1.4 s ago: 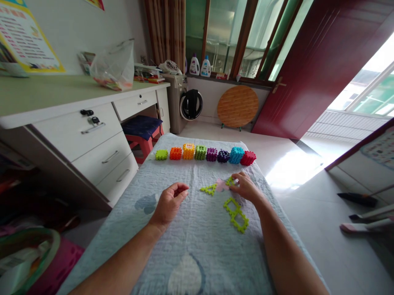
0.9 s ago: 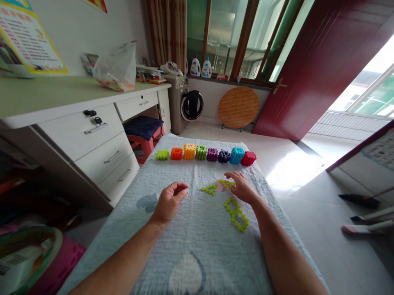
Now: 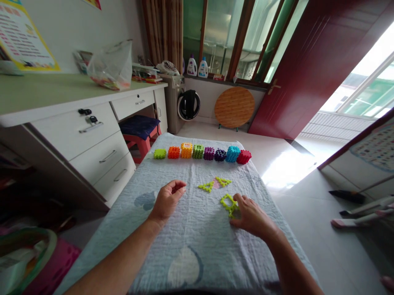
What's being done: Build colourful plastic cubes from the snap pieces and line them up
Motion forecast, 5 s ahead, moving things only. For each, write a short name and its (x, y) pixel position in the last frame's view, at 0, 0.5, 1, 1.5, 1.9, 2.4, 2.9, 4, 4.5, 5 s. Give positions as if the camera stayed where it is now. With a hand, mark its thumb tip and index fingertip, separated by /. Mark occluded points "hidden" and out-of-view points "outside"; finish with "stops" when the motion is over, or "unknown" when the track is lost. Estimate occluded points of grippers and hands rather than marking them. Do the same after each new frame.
lime square frame piece: (235, 211) (233, 209) (228, 200) (190, 203) (190, 200) (188, 201) (188, 204) (160, 149) stops
lime square frame piece: (228, 202) (228, 202) (226, 202) (190, 205) (189, 203) (188, 203) (188, 206) (160, 151) stops
left hand: (186, 189)/(186, 186) (186, 188)/(186, 186) (186, 189)/(186, 186) (183, 188)/(184, 185) (185, 205)/(189, 187) (187, 214)/(191, 193) (186, 212)/(189, 198) (159, 157)/(161, 149) (159, 157)/(161, 143) (199, 192)/(204, 183)
right hand: (234, 218)/(232, 204) (232, 217)/(230, 202) (225, 207)/(228, 198) (191, 212)/(187, 190) (192, 210)/(188, 191) (187, 214)/(187, 190) (199, 196)/(198, 181) (201, 197)/(197, 189) (225, 177)/(222, 172) (222, 183)/(222, 182)

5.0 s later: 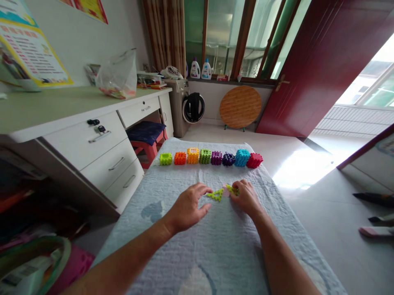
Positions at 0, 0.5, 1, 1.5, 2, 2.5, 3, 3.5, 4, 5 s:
lime triangle piece: (216, 195) (216, 195) (211, 199) (209, 204) (201, 193) (164, 153) stops
lime triangle piece: (233, 190) (216, 196) (215, 198) (211, 203) (202, 191) (165, 152) stops
left hand: (208, 204)/(213, 193) (200, 204)/(205, 192) (207, 202)/(209, 193) (206, 203)/(203, 206) (193, 195)/(195, 193) (160, 156)/(160, 156) (162, 157)/(161, 157) (168, 169)/(167, 167) (193, 191)/(194, 190) (190, 190)/(192, 190)
right hand: (232, 191)/(232, 190) (217, 201)/(211, 193) (216, 203)/(211, 197) (214, 208)/(206, 203) (214, 200)/(214, 182) (218, 198)/(214, 185) (219, 197)/(215, 186) (219, 197)/(215, 186) (221, 195)/(216, 188) (268, 151)/(269, 154)

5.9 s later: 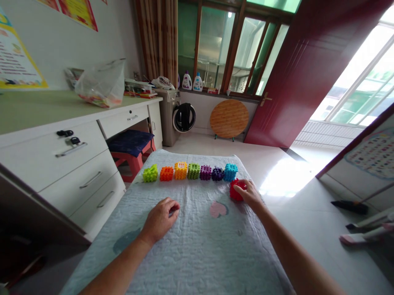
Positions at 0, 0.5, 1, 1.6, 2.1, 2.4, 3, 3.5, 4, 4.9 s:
stack of lime snap pieces: (150, 175) (150, 175) (153, 173) (157, 179) (188, 192) (188, 192) (188, 192) (188, 192) (188, 192) hidden
stack of orange snap pieces: (166, 174) (166, 174) (166, 174) (166, 174) (166, 174) (166, 174) (166, 174) (166, 174) (170, 183) (182, 206)
stack of yellow snap pieces: (180, 170) (180, 170) (180, 170) (180, 170) (184, 172) (183, 170) (182, 189) (158, 238) stops
stack of green snap pieces: (193, 171) (193, 171) (193, 171) (193, 171) (193, 171) (193, 171) (193, 171) (194, 171) (193, 173) (198, 212)
stack of purple snap pieces: (206, 172) (206, 172) (206, 172) (206, 172) (206, 172) (206, 172) (206, 172) (211, 185) hidden hidden
stack of navy snap pieces: (217, 174) (217, 174) (217, 174) (217, 174) (214, 174) (215, 176) (199, 213) (193, 229) stops
stack of light blue snap pieces: (230, 172) (230, 172) (226, 182) (206, 209) (201, 227) stops
stack of red snap pieces: (238, 190) (221, 205) stops
left hand: (177, 211)/(179, 212) (177, 211)/(179, 212) (162, 180)/(154, 162) (163, 187)/(160, 173) (192, 188)/(191, 164) (182, 178)/(187, 160) (190, 200)/(188, 176) (181, 194)/(177, 179) unknown
right hand: (235, 185)/(236, 185) (237, 165)/(238, 166) (223, 186)/(225, 182) (211, 212)/(205, 203) (212, 181)/(212, 166) (214, 181)/(213, 169) (200, 204)/(197, 191) (195, 182)/(195, 159) (198, 180)/(195, 170) (201, 226)/(196, 194)

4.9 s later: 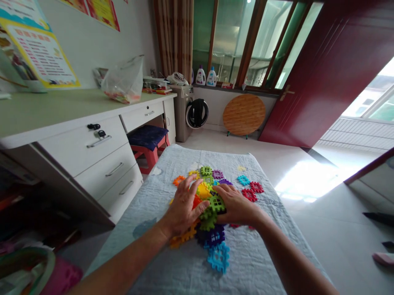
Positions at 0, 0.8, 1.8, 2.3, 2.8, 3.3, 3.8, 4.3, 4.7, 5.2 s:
stack of orange snap pieces: (196, 202) (185, 205) (175, 212) (168, 212) (160, 220) (160, 220) (160, 220) (160, 220) (175, 205) (185, 213)
stack of green snap pieces: (212, 209) (204, 203) (204, 203) (214, 226) (210, 222) (216, 211) (202, 220) (213, 213) (208, 224) (205, 226)
stack of purple snap pieces: hidden hidden (245, 220) (245, 220) (227, 208) (232, 197) (237, 201) hidden hidden hidden
stack of navy snap pieces: (211, 235) (211, 235) (211, 235) (215, 264) hidden hidden hidden hidden hidden hidden
left hand: (207, 204)/(204, 182) (195, 214)/(193, 195) (209, 186)/(206, 174) (211, 263)/(219, 211) (208, 243)/(211, 196) (218, 223)/(214, 190) (204, 198)/(201, 187) (224, 226)/(214, 188) (184, 224)/(183, 186) (190, 224)/(195, 195)
right hand: (215, 223)/(210, 190) (202, 177)/(204, 168) (219, 181)/(216, 170) (230, 194)/(226, 187) (219, 231)/(219, 186) (226, 209)/(228, 182) (232, 198)/(239, 179) (228, 201)/(227, 191) (238, 231)/(237, 193) (227, 243)/(225, 200)

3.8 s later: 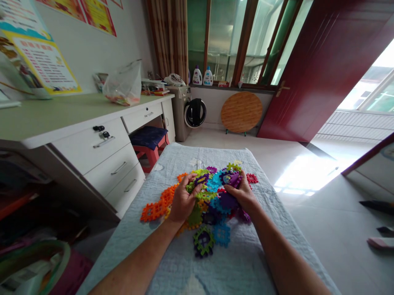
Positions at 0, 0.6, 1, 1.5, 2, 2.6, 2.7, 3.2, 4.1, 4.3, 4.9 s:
stack of orange snap pieces: (160, 204) (160, 204) (176, 193) (185, 199) (201, 192) hidden hidden hidden hidden hidden hidden
stack of green snap pieces: (200, 205) (209, 199) (206, 209) (203, 211) (208, 215) hidden hidden hidden hidden hidden hidden
left hand: (201, 185)/(198, 177) (219, 208)/(210, 177) (184, 210)/(182, 178) (190, 210)/(194, 185) (208, 197)/(207, 181) (235, 190)/(233, 180) (233, 186)/(233, 177) (170, 260)/(174, 204) (198, 199)/(203, 191) (200, 185)/(206, 180) (216, 173)/(212, 174)
right hand: (226, 185)/(233, 169) (223, 189)/(222, 180) (232, 213)/(232, 182) (223, 225)/(220, 188) (224, 211)/(221, 187) (226, 210)/(221, 199) (230, 208)/(224, 198) (217, 217)/(227, 182) (219, 207)/(219, 188) (221, 202)/(222, 189) (233, 196)/(231, 188)

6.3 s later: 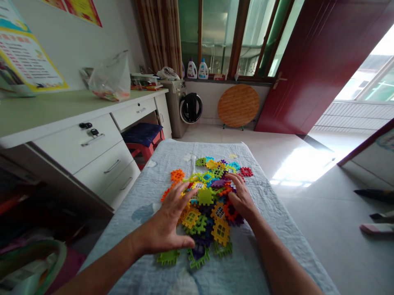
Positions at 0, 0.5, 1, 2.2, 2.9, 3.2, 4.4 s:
left hand: (193, 245)/(197, 191) (179, 197)/(179, 182) (193, 182)/(190, 169) (218, 287)/(227, 245) (188, 240)/(195, 213) (183, 221)/(187, 201) (173, 207)/(168, 185)
right hand: (232, 194)/(224, 177) (221, 195)/(220, 179) (217, 196)/(220, 176) (218, 194)/(217, 179) (218, 162)/(221, 158) (214, 173)/(214, 174) (212, 174)/(208, 168)

